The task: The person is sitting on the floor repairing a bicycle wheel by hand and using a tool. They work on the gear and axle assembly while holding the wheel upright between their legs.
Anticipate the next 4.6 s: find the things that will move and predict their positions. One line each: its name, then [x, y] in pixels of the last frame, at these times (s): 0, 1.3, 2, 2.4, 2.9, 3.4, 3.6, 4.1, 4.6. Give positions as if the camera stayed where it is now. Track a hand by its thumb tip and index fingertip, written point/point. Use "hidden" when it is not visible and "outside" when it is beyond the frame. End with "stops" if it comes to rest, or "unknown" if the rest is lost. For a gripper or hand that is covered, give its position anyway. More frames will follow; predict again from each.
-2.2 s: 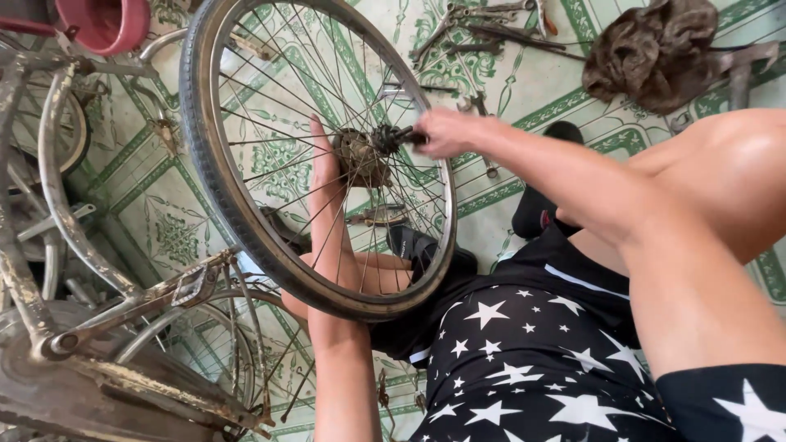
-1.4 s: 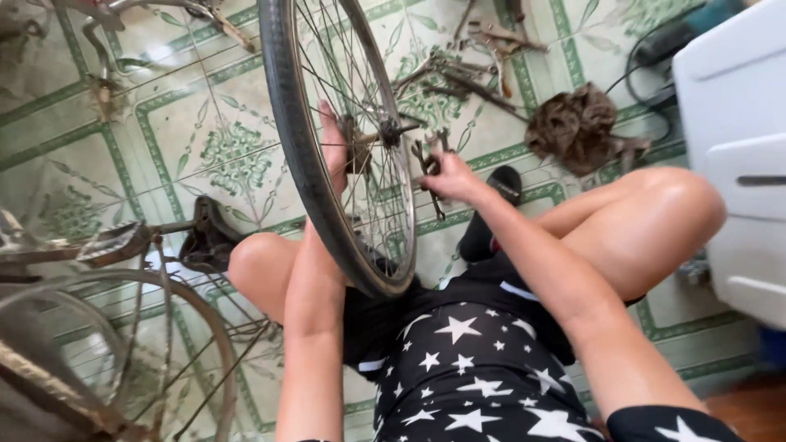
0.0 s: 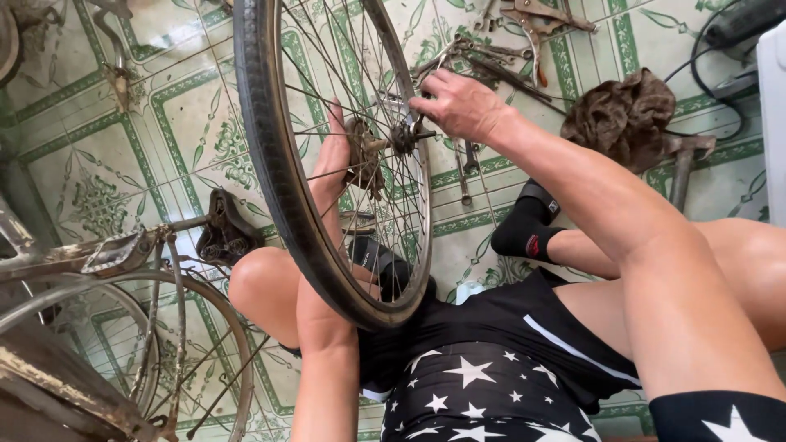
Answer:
bicycle wheel: [335, 141] [342, 137] [356, 144] [355, 148] [359, 150] [364, 147] [360, 149] [339, 150] [336, 134]
metal open-end wrench: [424, 93] [455, 138] [439, 92] [422, 80] [408, 67] [411, 69] [419, 80] [428, 136] [422, 183]
left hand: [332, 112]/[338, 99] [334, 122]/[339, 110] [337, 113]/[348, 116] [338, 117]/[347, 125] [341, 113]/[351, 133] [343, 110]/[355, 126] [340, 112]/[351, 125] [334, 127]/[351, 125] [335, 133]/[338, 117]
right hand: [434, 104]/[412, 98] [456, 151]/[456, 140] [440, 110]/[426, 100] [431, 95]/[410, 94] [418, 96]/[403, 95] [420, 103]/[411, 95] [424, 106]/[434, 99] [423, 154]/[420, 147] [410, 164]/[413, 171]

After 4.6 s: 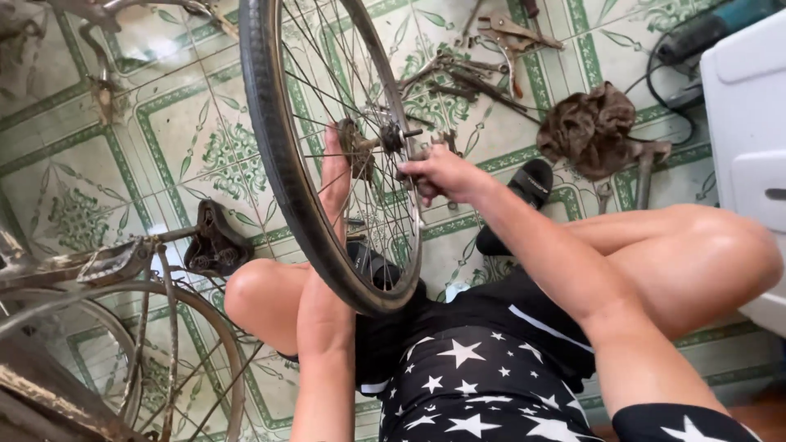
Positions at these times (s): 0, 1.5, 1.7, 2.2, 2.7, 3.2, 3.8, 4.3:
bicycle wheel: [333, 141] [313, 153] [311, 153] [320, 154] [325, 146] [326, 154] [320, 148] [328, 149]
metal open-end wrench: [416, 187] [415, 112] [406, 134] [408, 198] [416, 178] [433, 147] [427, 167] [419, 181]
left hand: [333, 140]/[335, 126] [314, 121]/[341, 131] [314, 121]/[342, 131] [319, 124]/[329, 122] [316, 120]/[324, 114] [318, 124]/[321, 112] [318, 122]/[352, 133] [322, 124]/[331, 125]
right hand: [405, 168]/[408, 175] [419, 125]/[407, 117] [413, 136]/[410, 129] [402, 180]/[407, 183] [412, 182]/[410, 176] [432, 155]/[425, 144] [417, 172]/[407, 155] [410, 180]/[408, 167]

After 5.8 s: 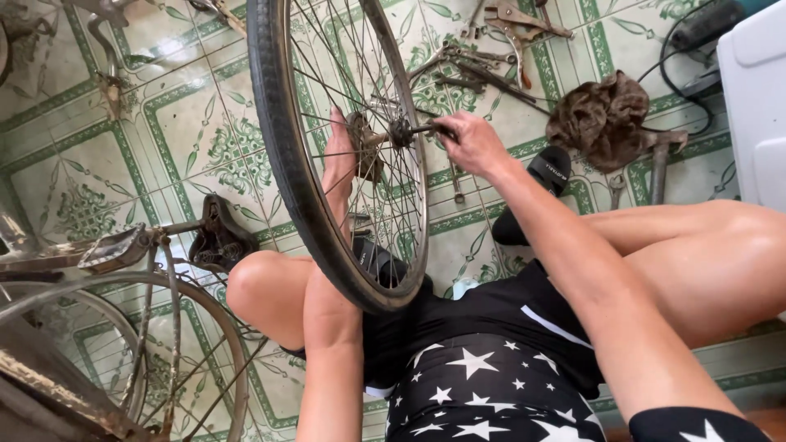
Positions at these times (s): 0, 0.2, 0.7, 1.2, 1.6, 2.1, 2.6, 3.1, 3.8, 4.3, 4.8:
metal open-end wrench: [446, 131] [431, 127] [427, 169] [421, 183] [419, 183] [451, 137] [430, 122] [424, 151] [421, 186] [419, 179] [443, 128]
left hand: [333, 114]/[357, 122] [334, 112]/[338, 106] [330, 111]/[356, 117] [332, 112]/[356, 120] [332, 108]/[365, 127] [336, 110]/[337, 99] [340, 112]/[338, 95] [339, 109]/[338, 97] [330, 113]/[342, 113] [329, 121]/[329, 108] [323, 115]/[346, 130]
right hand: [441, 138]/[435, 126] [435, 132]/[422, 119] [420, 161]/[422, 161] [412, 161]/[415, 170] [408, 157]/[408, 165] [451, 144]/[445, 133] [438, 123]/[424, 107] [423, 153]/[415, 150] [405, 172]/[412, 177] [403, 170]/[406, 172] [441, 141]/[445, 132]

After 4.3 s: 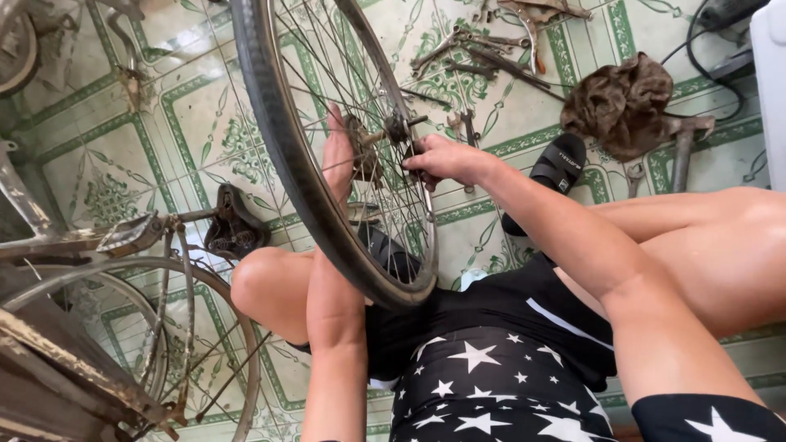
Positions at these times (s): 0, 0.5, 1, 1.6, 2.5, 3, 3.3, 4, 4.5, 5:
bicycle wheel: [335, 135] [328, 138] [332, 134] [353, 138] [346, 136] [342, 142] [341, 140] [346, 136] [337, 138] [332, 142]
metal open-end wrench: [422, 176] [446, 123] [438, 165] [425, 163] [442, 125] [421, 122] [428, 169] [421, 181] [440, 142] [423, 114]
left hand: [330, 119]/[331, 105] [324, 113]/[349, 127] [330, 118]/[333, 105] [342, 121]/[343, 105] [338, 111]/[334, 95] [332, 110]/[337, 99] [334, 106]/[342, 110] [338, 117]/[352, 126] [329, 109]/[335, 105] [329, 102]/[333, 101]
right hand: [406, 167]/[409, 168] [445, 136]/[449, 127] [423, 159]/[420, 148] [413, 149]/[415, 153] [437, 135]/[433, 121] [422, 129]/[408, 116] [418, 155]/[415, 150] [411, 151]/[414, 160] [430, 148]/[430, 141] [425, 119]/[412, 104]

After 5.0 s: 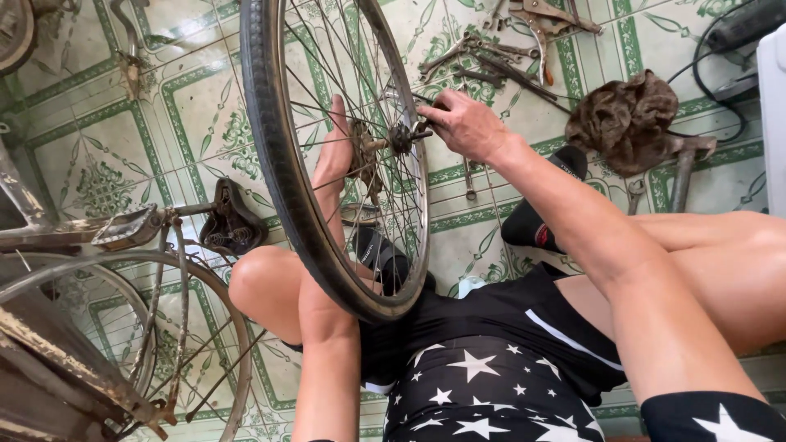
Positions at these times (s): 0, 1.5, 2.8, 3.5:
metal open-end wrench: [429, 120] [418, 92] [450, 103] [469, 166]
left hand: [335, 103]/[339, 101] [337, 102]/[351, 121] [340, 111]/[344, 112] [336, 117]/[360, 114]
right hand: [430, 126]/[418, 109] [428, 111]/[405, 102] [433, 105]/[442, 114] [457, 153]/[454, 155]

